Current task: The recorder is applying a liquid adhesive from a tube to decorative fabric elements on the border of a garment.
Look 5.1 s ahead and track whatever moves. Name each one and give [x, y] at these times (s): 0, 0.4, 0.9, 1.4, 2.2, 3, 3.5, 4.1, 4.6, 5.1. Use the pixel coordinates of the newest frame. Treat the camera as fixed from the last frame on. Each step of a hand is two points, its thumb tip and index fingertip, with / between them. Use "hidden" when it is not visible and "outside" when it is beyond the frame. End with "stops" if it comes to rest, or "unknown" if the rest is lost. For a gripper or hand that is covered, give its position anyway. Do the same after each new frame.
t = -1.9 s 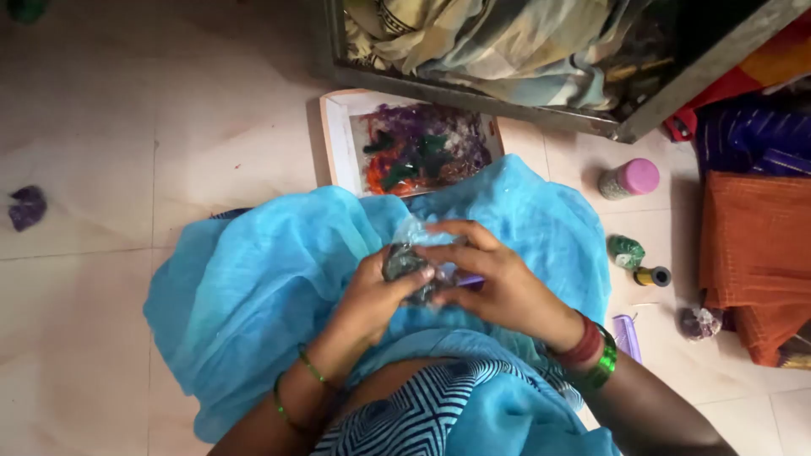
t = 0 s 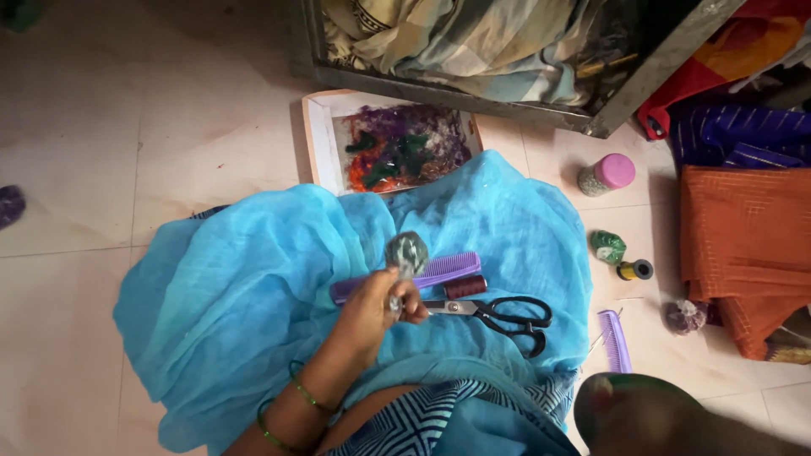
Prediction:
small plastic bag of dark green beads: [405, 256] [339, 229] [360, 224] [401, 236] [347, 247] [443, 333] [398, 269] [419, 260] [446, 373] [386, 272]
maroon thread spool: [465, 288] [478, 278] [488, 271] [497, 271] [492, 266] hidden hidden hidden hidden hidden
left hand: [389, 265]/[399, 295] [364, 259]/[378, 266] [362, 241]/[375, 261] [455, 286]/[430, 277] [413, 277]/[414, 270] [396, 334]/[404, 316] [384, 297]/[389, 299] [344, 301]/[357, 313] [391, 385]/[388, 385] [357, 282]/[361, 284]
right hand: [623, 412]/[595, 359] [452, 303]/[437, 292] [500, 277]/[482, 240] [520, 270]/[503, 226] [507, 269]/[494, 251] [445, 283]/[433, 269] [439, 341]/[422, 331] [420, 327]/[405, 323] [408, 338]/[401, 332] [404, 326]/[387, 316]

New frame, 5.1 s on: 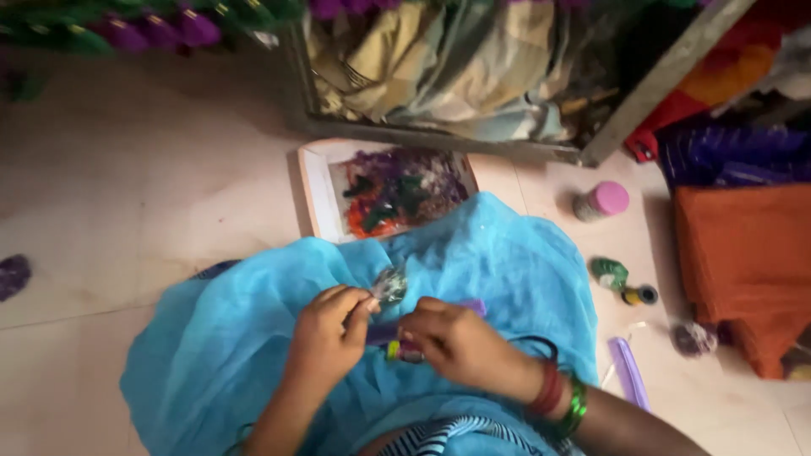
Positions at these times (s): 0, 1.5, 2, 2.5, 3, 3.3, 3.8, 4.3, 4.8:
small plastic bag of dark green beads: [388, 286] outside stops
wide purple comb: [399, 327] [463, 317] [442, 295] [470, 292] [593, 356] [583, 339] hidden hidden hidden
black-handled scissors: [537, 348] [537, 348] [527, 326] [557, 328] outside [571, 421] hidden hidden hidden
white glue tube with yellow and magenta label: [403, 351] [403, 351] [424, 330] [481, 314] [493, 295] [476, 260] [636, 272] [630, 295] [432, 188]
left hand: [365, 302]/[370, 303] [435, 348]/[425, 329] [416, 348]/[416, 321] [422, 333]/[443, 284] [449, 326]/[448, 310] [431, 289]/[430, 288] [534, 269]/[554, 276] [421, 215]/[439, 218] outside
right hand: [414, 342]/[396, 334] [335, 150]/[274, 100] [448, 325]/[434, 285] [494, 307]/[490, 287] [601, 409]/[612, 389] [583, 383]/[593, 368] [560, 302]/[552, 277] [611, 298]/[631, 280] [459, 188]/[459, 160]

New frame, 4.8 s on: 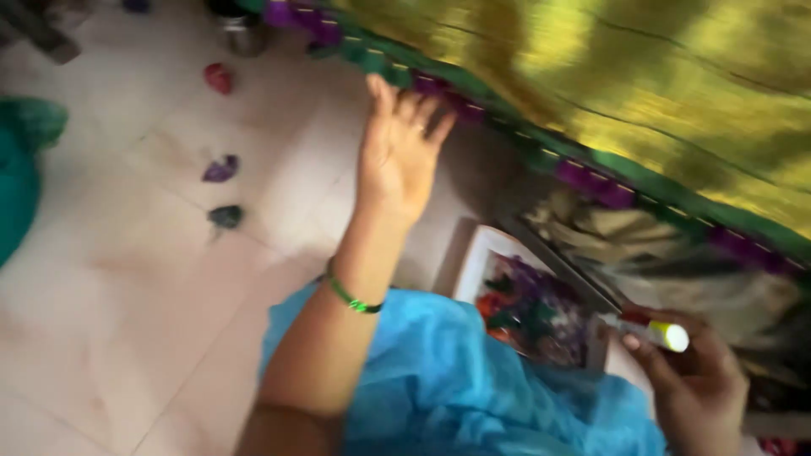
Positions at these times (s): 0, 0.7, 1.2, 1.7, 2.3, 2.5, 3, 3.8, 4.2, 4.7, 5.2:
white glue tube with yellow and magenta label: [651, 331] outside outside outside outside outside [451, 188] [460, 216] [460, 236] [474, 226] [492, 210]
green and gold saree with tassels: [634, 95] [590, 90] [594, 80] [598, 92] [598, 89] [606, 92] [548, 60] stops
left hand: [372, 95]/[399, 89] outside [324, 15]/outside [337, 21]/outside [340, 22]/outside [339, 28]/outside [392, 229]/[398, 214] [409, 244]/[408, 245] [400, 242]/[402, 239] [405, 254]/[409, 242] [355, 165]/[322, 123]
right hand: [635, 337]/[650, 314] outside outside outside outside [407, 4]/outside [455, 199]/[450, 175] [471, 224]/[453, 212] [475, 242]/[457, 225] [488, 228]/[473, 220] [493, 217]/[500, 200]

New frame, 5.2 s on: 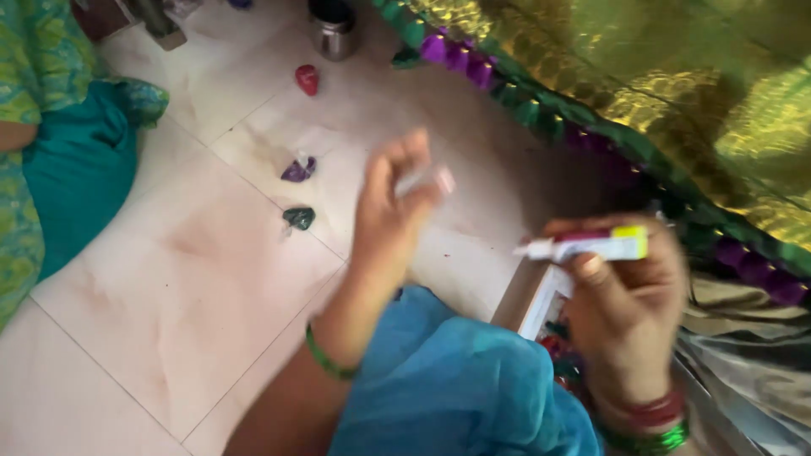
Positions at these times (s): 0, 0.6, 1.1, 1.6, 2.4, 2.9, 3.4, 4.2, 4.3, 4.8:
white glue tube with yellow and magenta label: [587, 246] hidden hidden [484, 52] [484, 94] [478, 106] [465, 109] [495, 112] [492, 111] [589, 82]
green and gold saree with tassels: [672, 101] [665, 159] [650, 151] [684, 166] [661, 158] [649, 151] [649, 142] [661, 139] [657, 141] [714, 178]
left hand: [444, 184]/[417, 141] [424, 54]/[430, 67] [421, 52]/[437, 56] [423, 58]/[429, 59] [413, 69]/[418, 51] [414, 86]/[424, 78] [420, 87]/[427, 75] [436, 86]/[433, 89] [435, 84]/[430, 86] [436, 87]/[439, 91]
right hand: [585, 253]/[595, 237] [510, 10]/[523, 14] [483, 24]/[503, 34] [536, 30]/[540, 23] [454, 112]/[474, 68] [491, 107]/[480, 88] [451, 118]/[470, 96] [496, 114]/[501, 97] [490, 115]/[499, 94] [571, 93]/[604, 76]

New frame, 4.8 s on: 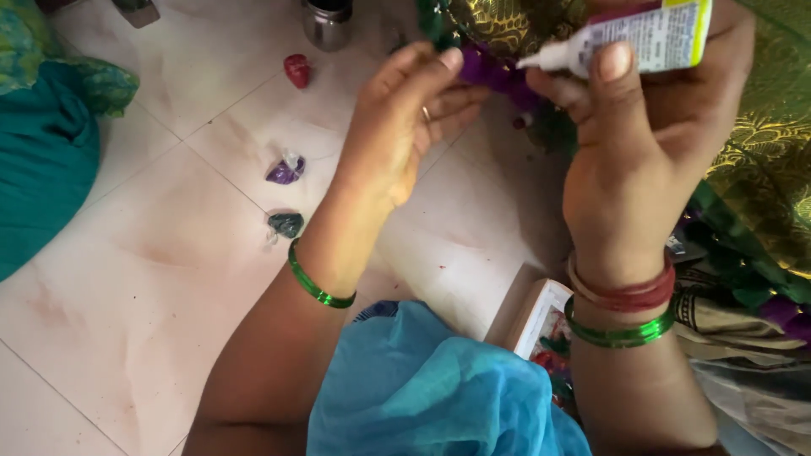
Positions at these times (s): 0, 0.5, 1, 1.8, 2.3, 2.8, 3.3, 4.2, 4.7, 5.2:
white glue tube with yellow and magenta label: [630, 41] [562, 40] [573, 52] [561, 63] [567, 67] [591, 65] [581, 74] [611, 113] [609, 125] [670, 140]
green and gold saree with tassels: [760, 152] [727, 131] [726, 129] [713, 106] [720, 100] [685, 12] [666, 20] [659, 58] [651, 61] [652, 61]
left hand: [449, 60]/[452, 65] [463, 75]/[465, 82] [458, 77]/[458, 87] [488, 93]/[487, 89] [483, 92]/[483, 86] [516, 102]/[520, 97] [504, 97]/[502, 101] [526, 129]/[522, 117] [541, 148]/[543, 129] [562, 159]/[565, 139]
right hand: [609, 53]/[645, 34] [547, 48]/[580, 35] [542, 54]/[586, 33] [538, 62]/[581, 45] [535, 64]/[582, 47] [571, 60]/[613, 63] [550, 74]/[588, 71] [575, 115]/[618, 107] [585, 124]/[633, 112] [644, 126]/[702, 119]

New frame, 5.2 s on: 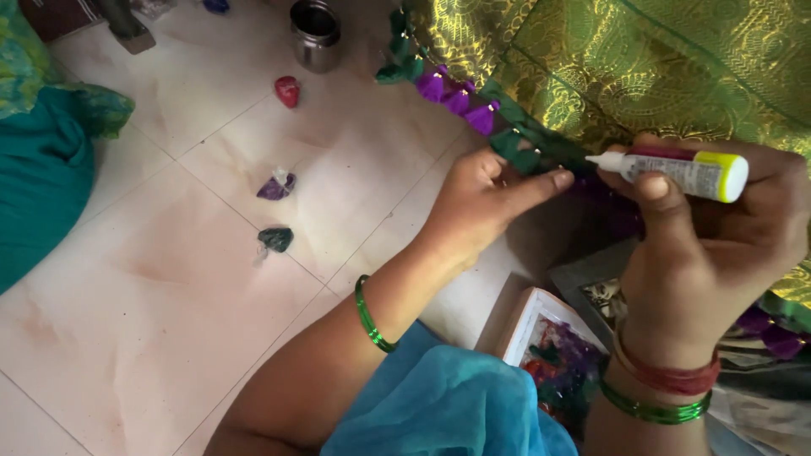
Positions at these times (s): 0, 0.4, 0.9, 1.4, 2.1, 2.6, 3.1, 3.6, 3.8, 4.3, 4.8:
white glue tube with yellow and magenta label: [674, 171] [628, 175] [647, 195] [677, 206] [690, 223] [660, 222] [699, 238] [719, 249] [706, 249] [725, 269] [780, 294]
green and gold saree with tassels: [653, 89] [653, 93] [651, 99] [658, 96] [678, 104] [677, 103] [696, 113] [693, 112] [696, 115] [694, 125] [702, 131]
left hand: [562, 181]/[565, 160] [557, 183]/[565, 161] [562, 196]/[564, 195] [561, 200]/[561, 191] [559, 214]/[558, 212] [578, 219]/[589, 216] [602, 229]/[609, 230] [613, 241]/[623, 228] [611, 239]/[623, 225] [616, 256]/[628, 237] [628, 274]/[638, 246]
right hand: [649, 157]/[705, 152] [607, 173]/[652, 164] [622, 191]/[666, 192] [644, 200]/[692, 188] [666, 213]/[716, 210] [644, 217]/[678, 216] [678, 234]/[728, 223] [696, 243]/[752, 235] [686, 246]/[734, 237] [706, 267]/[746, 267] [755, 288]/[809, 279]

